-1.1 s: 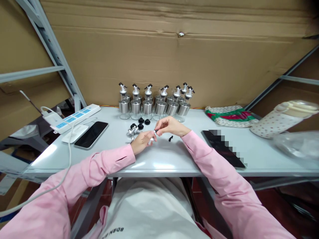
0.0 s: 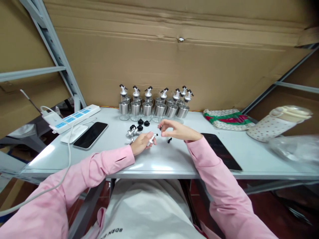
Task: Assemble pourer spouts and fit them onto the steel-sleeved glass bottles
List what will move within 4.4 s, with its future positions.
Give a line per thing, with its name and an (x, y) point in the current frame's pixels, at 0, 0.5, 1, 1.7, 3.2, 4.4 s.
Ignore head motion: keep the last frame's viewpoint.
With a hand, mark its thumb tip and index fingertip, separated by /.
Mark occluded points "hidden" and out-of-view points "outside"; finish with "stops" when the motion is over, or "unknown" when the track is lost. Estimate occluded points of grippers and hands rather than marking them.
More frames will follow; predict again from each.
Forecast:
silver-white pourer spout: (153, 138) (153, 140) (155, 121) (160, 116) (154, 127) (152, 131)
round black stopper: (133, 127) (133, 127) (134, 123) (136, 117) (150, 132) (150, 139)
left hand: (153, 131)/(155, 145) (155, 133)/(155, 146) (142, 117)/(145, 120) (137, 120)/(138, 113) (153, 140)/(150, 126) (155, 144)/(153, 135)
right hand: (160, 136)/(160, 131) (178, 124)/(188, 128) (158, 121)/(160, 124) (163, 115)/(165, 111) (156, 126)/(155, 122) (154, 129)/(154, 130)

